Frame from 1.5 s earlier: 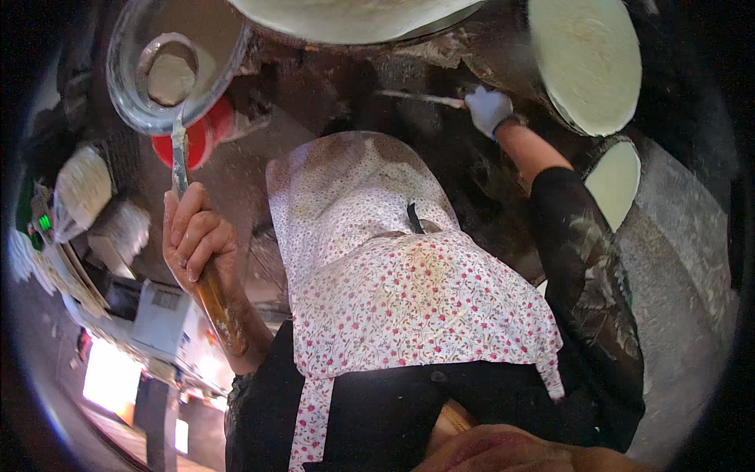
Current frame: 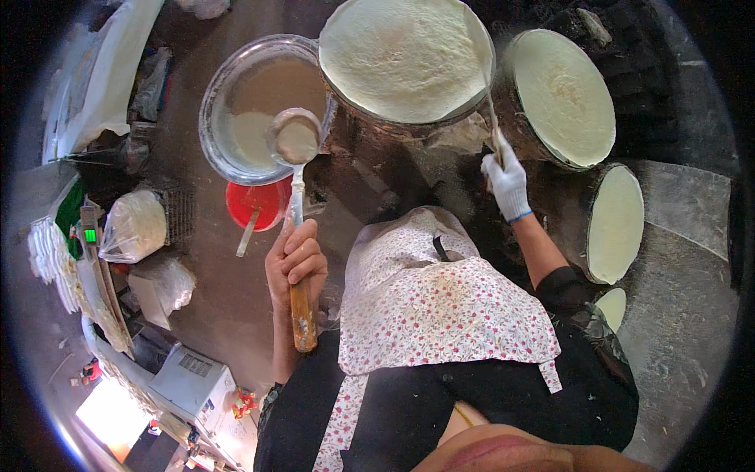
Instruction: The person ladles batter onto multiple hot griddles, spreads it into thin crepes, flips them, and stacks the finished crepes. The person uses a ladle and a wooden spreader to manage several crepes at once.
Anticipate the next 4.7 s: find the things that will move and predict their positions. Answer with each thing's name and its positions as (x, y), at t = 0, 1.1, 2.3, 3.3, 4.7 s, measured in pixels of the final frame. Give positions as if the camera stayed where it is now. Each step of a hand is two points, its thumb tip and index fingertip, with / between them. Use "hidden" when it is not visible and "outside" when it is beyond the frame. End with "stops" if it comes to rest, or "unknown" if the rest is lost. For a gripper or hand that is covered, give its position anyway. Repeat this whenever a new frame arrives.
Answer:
metal ladle with wooden handle: (297, 206) (291, 263) (288, 226) (303, 209) (328, 161)
long flat wooden spreader: (492, 112) (394, 139) (473, 71) (390, 33) (590, 90)
thin round crepe: (405, 57) (405, 57) (405, 57) (434, 44) (542, 67)
left hand: (285, 221)/(293, 228) (286, 276)/(293, 265) (281, 237)/(286, 243) (290, 224)/(295, 236) (299, 177)/(309, 199)
right hand: (490, 159)/(492, 135) (435, 125)/(421, 111) (478, 142)/(480, 114) (444, 90)/(462, 89) (581, 98)/(580, 86)

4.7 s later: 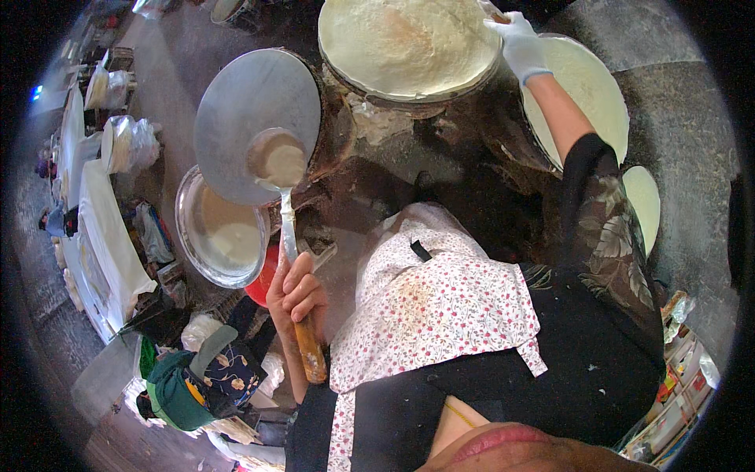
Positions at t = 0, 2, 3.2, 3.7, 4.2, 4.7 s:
metal ladle with wooden handle: (289, 236) (324, 458) (355, 421) (360, 417) (367, 415) (368, 405)
long flat wooden spreader: (493, 14) (513, 347) (516, 394) (545, 338) (558, 344) (564, 347)
thin round crepe with browned centre: hidden (478, 337) (527, 326) (540, 353) (547, 360) (551, 361)
left hand: (277, 256)/(285, 269) (341, 428)/(334, 455) (332, 433)/(324, 454) (337, 427)/(375, 410) (341, 420)/(374, 423) (345, 416)/(378, 399)
right hand: (492, 28)/(483, 19) (509, 352)/(509, 348) (516, 377)/(512, 379) (512, 336)/(524, 336) (524, 341)/(540, 341) (535, 347)/(539, 346)

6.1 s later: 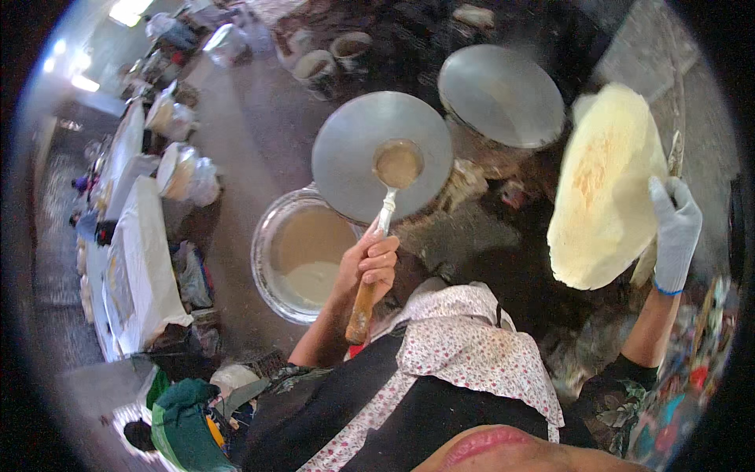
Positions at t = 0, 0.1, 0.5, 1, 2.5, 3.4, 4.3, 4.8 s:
metal ladle with wooden handle: (383, 224) (372, 208) (384, 191) (443, 143) (458, 139) (466, 155) (466, 171) (464, 178)
long flat wooden spreader: (676, 147) (656, 104) (566, 78) (553, 92) (507, 127) (516, 129) (520, 134) (524, 140)
thin round crepe with browned centre: (605, 186) (575, 123) (491, 75) (519, 79) stops
left hand: (375, 232)/(387, 213) (365, 222)/(377, 202) (374, 206)/(372, 225) (436, 150)/(436, 162) (451, 141)/(452, 152) (455, 162)/(462, 164) (456, 176)/(457, 185) (452, 187)/(455, 195)
right hand: (652, 181)/(651, 180) (636, 117)/(633, 116) (553, 75)/(552, 81) (551, 120)/(552, 95) (538, 158)/(532, 143) (540, 162)/(536, 149) (538, 166)/(534, 157) (550, 173)/(545, 160)

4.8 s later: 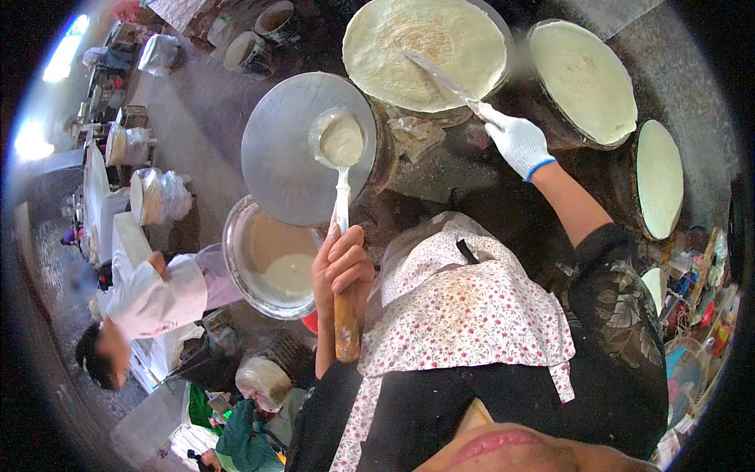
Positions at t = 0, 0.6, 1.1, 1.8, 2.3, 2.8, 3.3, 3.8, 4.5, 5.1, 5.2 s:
metal ladle with wooden handle: (342, 210) (329, 227) (312, 221) (425, 105) (329, 203) (339, 213) (351, 241) (226, 299) (243, 291) stops
long flat wooden spreader: (448, 85) (383, 52) (426, 32) (578, 234) (583, 256) (586, 275) (588, 292) (312, 148) (312, 78) (302, 77) (305, 79)
thin round crepe with browned centre: (425, 51) (425, 51) (456, 59) (535, 253) (549, 310) (534, 307) (562, 313) hidden hidden hidden hidden
left hand: (331, 224)/(331, 246) (319, 244)/(322, 265) (298, 234)/(299, 261) (409, 91)/(389, 106) (299, 189)/(322, 206) (302, 204)/(320, 226) (340, 249)/(320, 283) (225, 322)/(227, 291) (235, 315)/(252, 283) stops
right hand: (490, 126)/(481, 107) (430, 123)/(417, 88) (474, 115)/(477, 112) (528, 263)/(528, 268) (530, 357)/(526, 354) (517, 353)/(508, 356) (575, 300)/(591, 282) (382, 174)/(382, 164) (307, 50)/(308, 48) (307, 39)/(306, 40) (308, 41)/(308, 42)

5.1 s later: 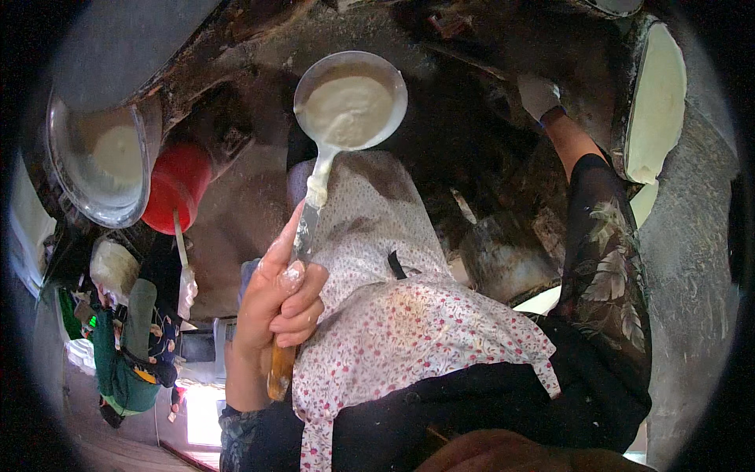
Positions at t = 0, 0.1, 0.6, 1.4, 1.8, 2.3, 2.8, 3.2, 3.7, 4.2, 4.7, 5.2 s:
metal ladle with wooden handle: (310, 215) (310, 221) (225, 257) (139, 126) (172, 160) (169, 146) (51, 295) (68, 263) hidden (38, 291) hidden hidden
long flat wooden spreader: (481, 65) (478, 66) (377, 102) (141, 103) (181, 124) (175, 160) (58, 265) (28, 223) (38, 182) (119, 126) (77, 82) outside
left hand: (293, 265)/(302, 203) (296, 270)/(303, 206) (219, 303)/(219, 247) (145, 149)/(148, 128) (173, 171)/(182, 162) (171, 145)/(168, 160) (48, 288)/(66, 322) (66, 264)/(77, 287) unknown
right hand: (528, 92)/(525, 85) (525, 91)/(521, 84) (433, 142)/(424, 132) (164, 103)/(168, 92) (202, 126)/(210, 116) (196, 182)/(199, 162) (154, 295)/(111, 257) (156, 271)/(101, 233) (181, 245)/(137, 182) (223, 202)/(203, 144) (171, 168)/(158, 103) (456, 36)/outside

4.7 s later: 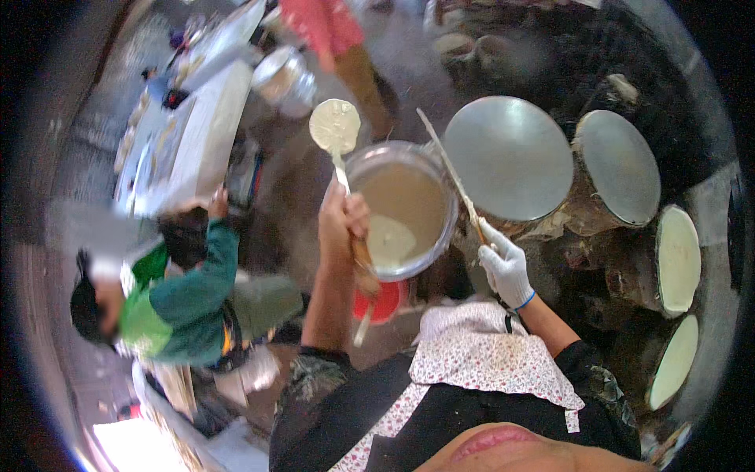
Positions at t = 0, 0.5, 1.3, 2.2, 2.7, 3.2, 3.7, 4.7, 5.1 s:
metal ladle with wooden handle: (343, 183) (516, 156) (532, 165) (490, 136) (480, 167) (462, 217) (481, 224) (498, 241) (488, 248)
long flat wooden spreader: (455, 179) (585, 172) (581, 189) (563, 206) (545, 177) (566, 182) (540, 176) (528, 155) (506, 161)
left hand: (343, 187)/(349, 200) (510, 153)/(509, 168) (520, 191)/(528, 169) (481, 147)/(478, 125) (482, 194)/(476, 179) (466, 223)/(466, 213) (481, 244)/(485, 233) (506, 263)/(506, 252) (499, 268)/(498, 258)
right hand: (484, 249)/(482, 223) (586, 238)/(590, 207) (581, 240)/(586, 225) (553, 231)/(559, 223) (545, 214)/(550, 202) (559, 205)/(565, 195) (545, 207)/(547, 196) (544, 187)/(540, 173) (532, 191)/(525, 179)

